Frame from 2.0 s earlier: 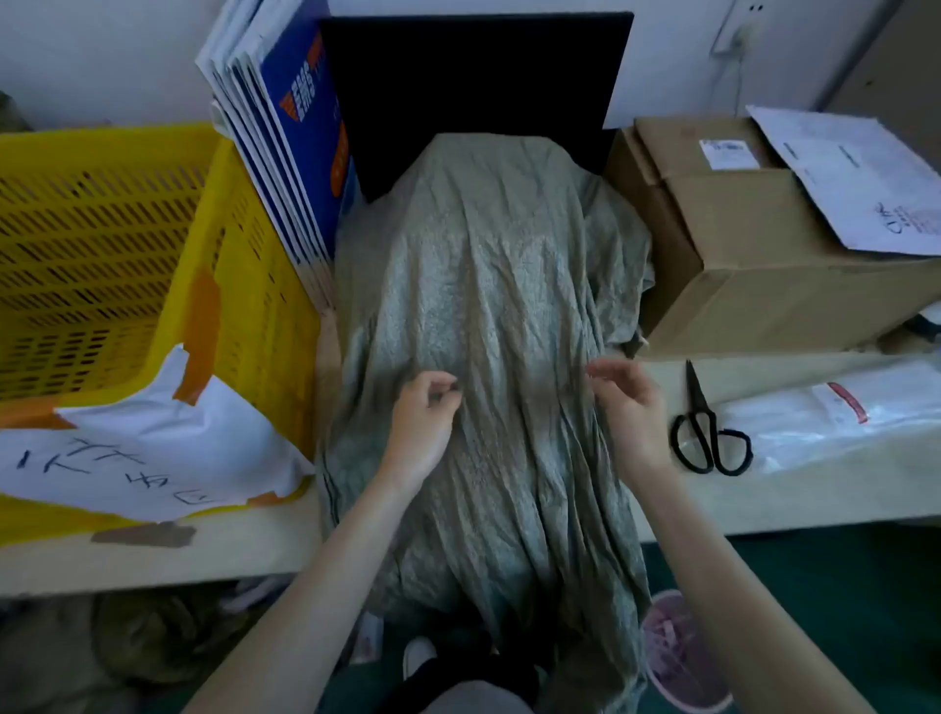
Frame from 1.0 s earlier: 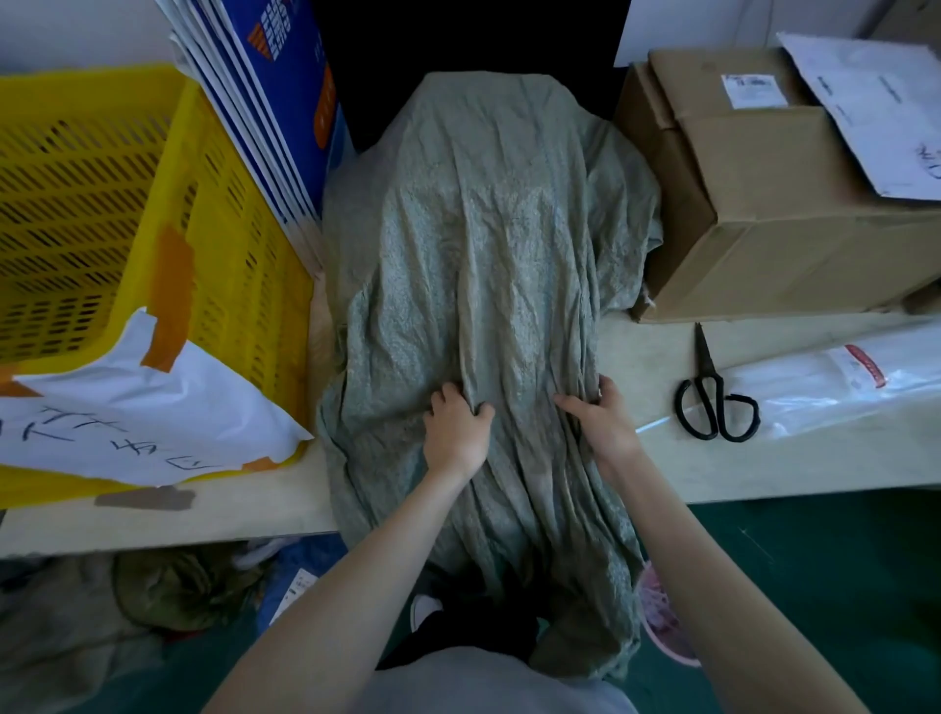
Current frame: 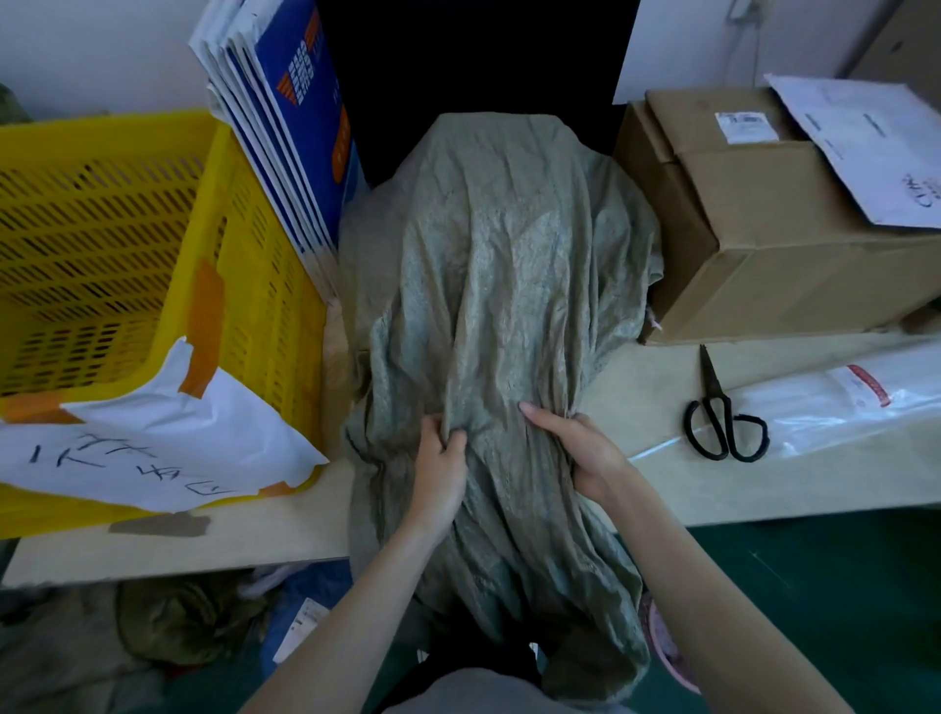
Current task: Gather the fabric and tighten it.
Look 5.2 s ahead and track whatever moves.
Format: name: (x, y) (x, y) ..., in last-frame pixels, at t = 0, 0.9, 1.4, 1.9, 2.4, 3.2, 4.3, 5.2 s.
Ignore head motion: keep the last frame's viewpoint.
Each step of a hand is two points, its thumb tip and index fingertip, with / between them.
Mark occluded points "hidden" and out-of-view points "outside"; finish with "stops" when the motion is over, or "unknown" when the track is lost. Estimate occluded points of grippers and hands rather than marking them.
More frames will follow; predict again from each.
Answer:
gray-green woven sack: (497, 346) (487, 344) (489, 345) (505, 340) (505, 334) (494, 303) (489, 326) (489, 335)
left hand: (461, 421)/(460, 408) (367, 397)/(337, 408) (433, 382)/(446, 412) (521, 397)/(523, 407) (535, 411)/(533, 414) (499, 350)/(497, 351) (513, 410)/(515, 397) (493, 411)/(498, 407)
right hand: (519, 411)/(516, 421) (522, 427)/(508, 427) (516, 421)/(532, 419) (522, 470)/(530, 421) (482, 513)/(513, 458) (474, 476)/(472, 441) (463, 535)/(489, 502) (526, 387)/(523, 389)

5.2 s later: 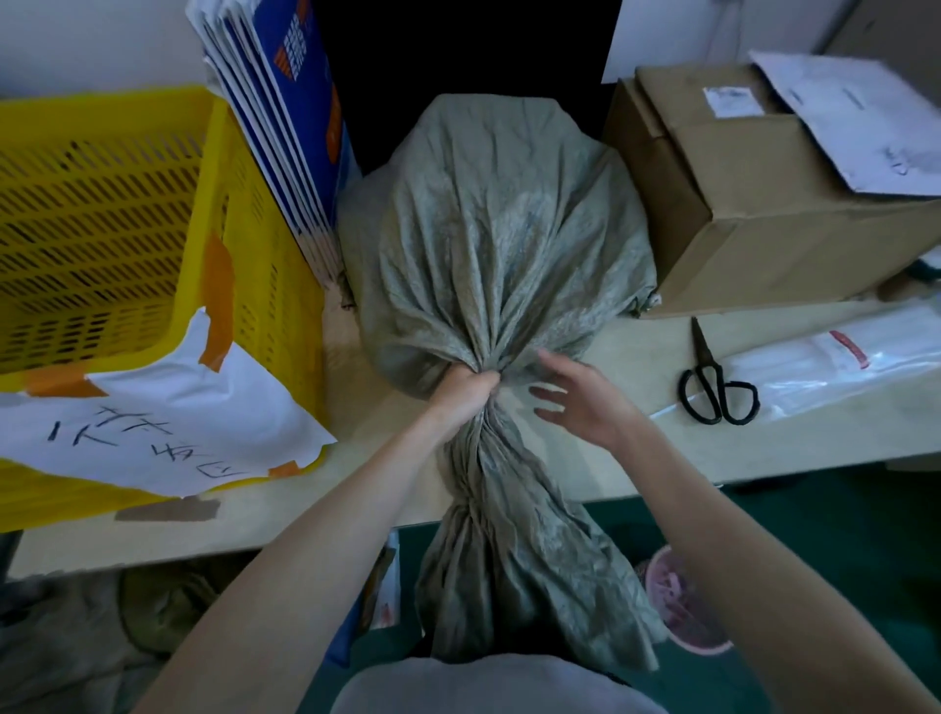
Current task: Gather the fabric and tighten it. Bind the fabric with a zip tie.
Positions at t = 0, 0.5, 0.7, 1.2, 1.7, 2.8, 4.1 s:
gray-green woven sack: (493, 309) (498, 286) (501, 285) (500, 288) (504, 295) stops
white zip tie: (665, 411) (665, 411) (665, 411) (665, 411) (665, 411) (657, 418) (724, 195)
left hand: (499, 383)/(503, 380) (498, 381)/(489, 382) (517, 343)/(507, 346) (507, 300)/(516, 360) (543, 367)/(534, 374) (521, 362)/(519, 363) (524, 364)/(515, 366)
right hand: (531, 359)/(527, 362) (485, 328)/(483, 320) (504, 326)/(498, 318) (505, 344)/(521, 315) (502, 426)/(501, 382) (662, 420)/(638, 400) (657, 245)/(663, 255)

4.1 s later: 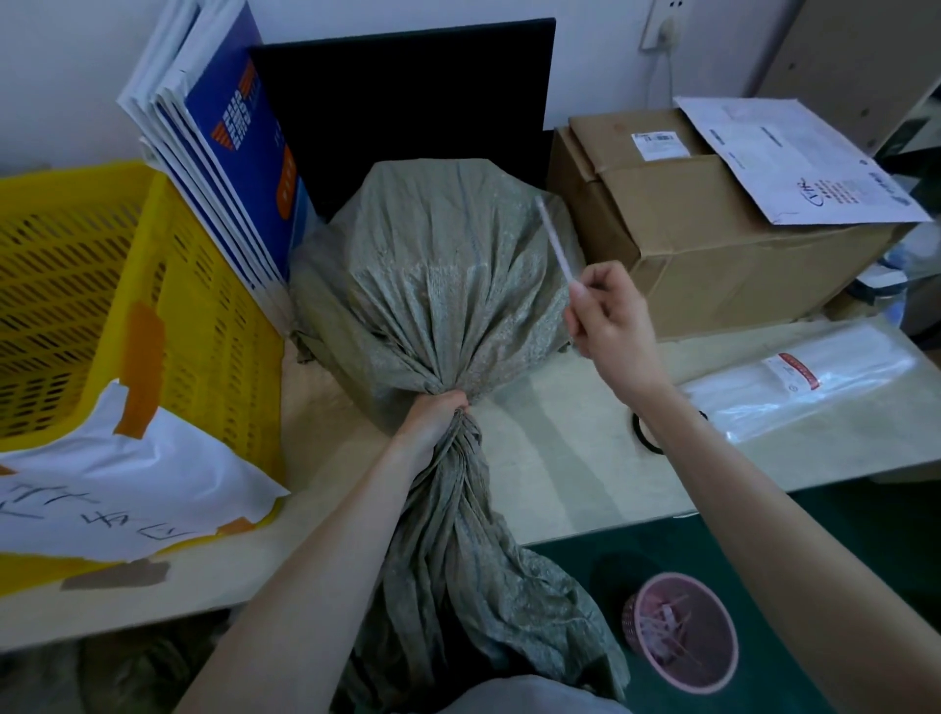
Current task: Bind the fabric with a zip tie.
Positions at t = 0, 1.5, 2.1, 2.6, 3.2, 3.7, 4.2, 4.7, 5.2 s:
gray-green woven sack: (445, 339) (439, 346) (437, 354) (418, 373) (413, 386) (417, 382) (406, 381) stops
white zip tie: (563, 262) (490, 423) (481, 416) (489, 400) (497, 406) (506, 411) (496, 432) (493, 423) (498, 388)
left hand: (468, 405)/(458, 409) (474, 401)/(478, 402) (461, 397)/(454, 412) (438, 384)/(427, 435) (418, 434)/(428, 430) (434, 435)/(449, 434) (382, 443)/(400, 442) (349, 373)/(363, 382) (408, 393)/(418, 384)
right hand: (573, 288)/(578, 299) (504, 428)/(501, 433) (493, 417)/(509, 428) (519, 368)/(514, 368) (518, 371)/(512, 370) (516, 388)/(509, 390) (515, 410)/(514, 414) (536, 388)/(523, 396) (507, 379)/(494, 379)

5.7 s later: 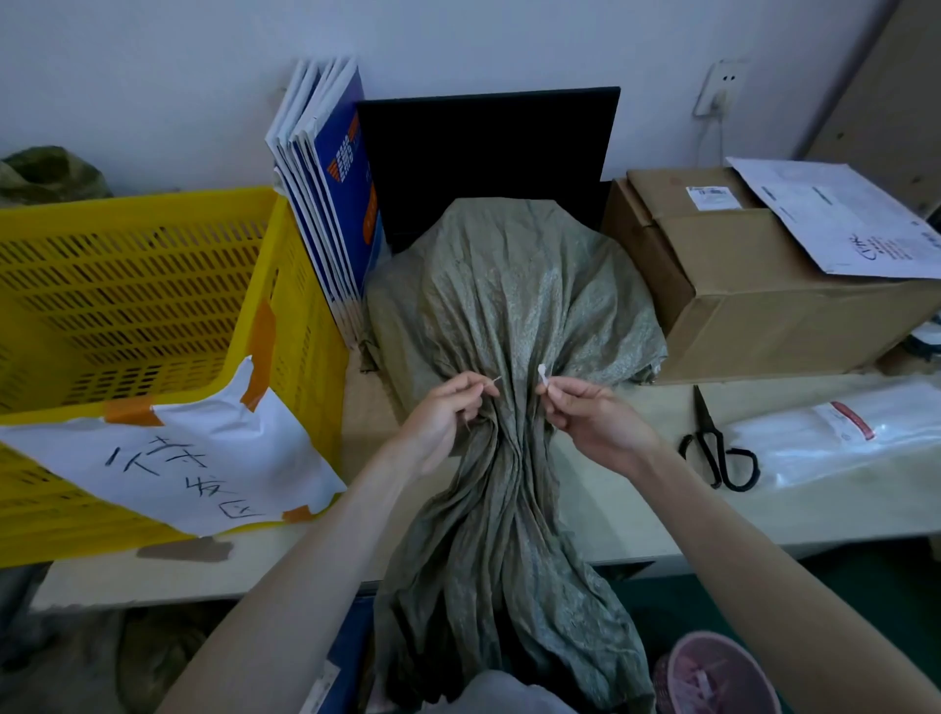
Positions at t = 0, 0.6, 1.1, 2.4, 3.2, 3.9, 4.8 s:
white zip tie: (543, 380) (522, 387) (519, 385) (537, 390) (525, 404) (529, 406) (538, 402)
left hand: (481, 388)/(497, 397) (491, 406)/(484, 395) (493, 404)/(483, 394) (530, 395)/(530, 392) (510, 413)/(514, 409) (512, 418)/(512, 415) (523, 413)/(521, 409)
right hand: (545, 395)/(534, 395) (540, 397)/(541, 399) (537, 396)/(536, 397) (545, 372)/(552, 402) (614, 326)/(614, 352) (599, 360)/(598, 401) (578, 359)/(581, 402)

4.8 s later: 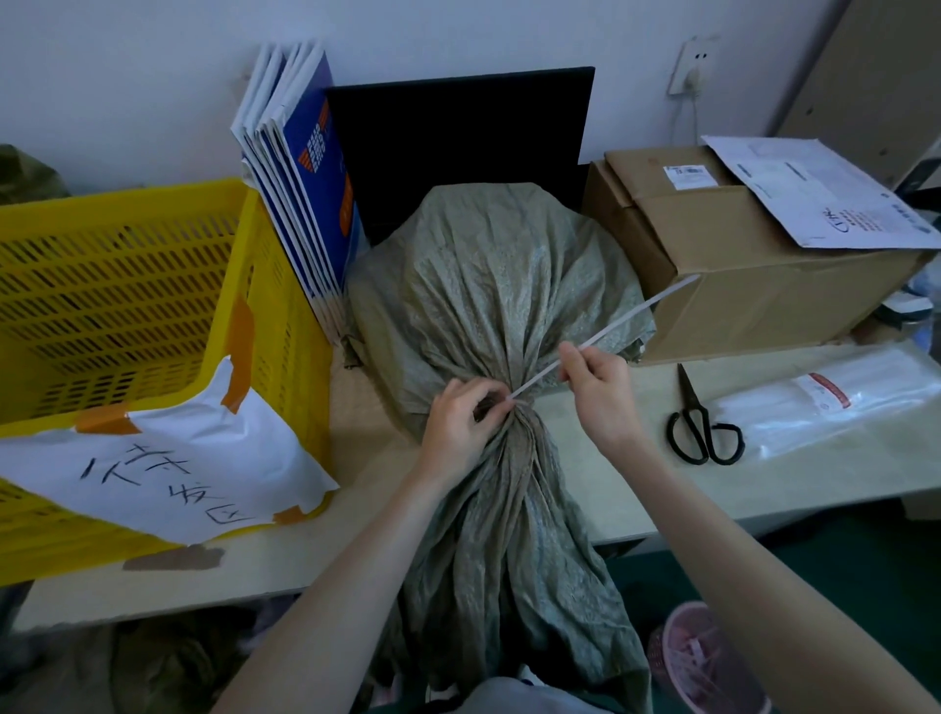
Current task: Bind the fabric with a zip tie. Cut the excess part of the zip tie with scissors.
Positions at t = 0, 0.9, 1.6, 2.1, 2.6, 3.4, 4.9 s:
white zip tie: (526, 387) (481, 396) (456, 411) (457, 412) (457, 411) (458, 414) (468, 432)
black scissors: (697, 418) (697, 418) (700, 413) (697, 422) (662, 433) (537, 451) (508, 474)
left hand: (512, 399)/(510, 396) (485, 409)/(487, 416) (468, 413)/(471, 420) (469, 413)/(471, 419) (463, 411)/(471, 416) (414, 403)/(424, 400) (417, 460)/(425, 456)
right hand: (565, 343)/(569, 385) (584, 409)/(582, 396) (675, 449)/(690, 428) (685, 453)/(701, 429) (655, 442)/(656, 455) (552, 434)/(523, 484) (516, 453)/(505, 516)

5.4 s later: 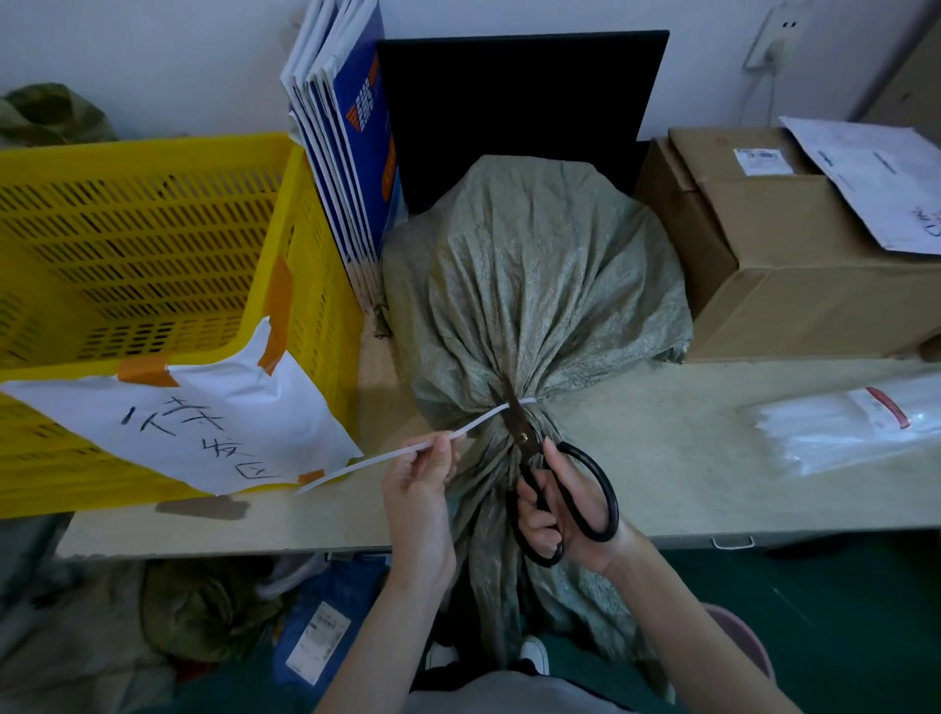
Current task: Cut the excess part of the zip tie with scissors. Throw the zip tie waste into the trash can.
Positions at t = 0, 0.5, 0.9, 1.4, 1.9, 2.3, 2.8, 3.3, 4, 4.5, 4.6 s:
white zip tie: (496, 412) (500, 416) (500, 419) (504, 415) (526, 408) stops
black scissors: (538, 459) (549, 464) (555, 461) (564, 454) (674, 453) (690, 429) (695, 417) stops
white zip tie tail: hidden hidden hidden hidden (466, 441) (494, 432) (503, 426) (504, 424) (625, 500) (767, 643) (788, 647)
left hand: (447, 438)/(455, 437) (450, 434)/(458, 432) (451, 442)/(461, 441) (432, 442)/(441, 438) (489, 435)/(497, 437) (518, 427)/(525, 429) (521, 421)/(533, 424) (532, 431)/(544, 438) (628, 482)/(642, 498) (734, 582)/(742, 593) (741, 596)/(748, 607)
right hand: (542, 441)/(537, 500) (550, 449)/(551, 507) (551, 454)/(556, 504) (553, 456)/(568, 505) (648, 450)/(650, 484) (667, 452)/(683, 460) (692, 429)/(696, 433) (660, 408)/(648, 400) (674, 559)/(673, 596) outside outside

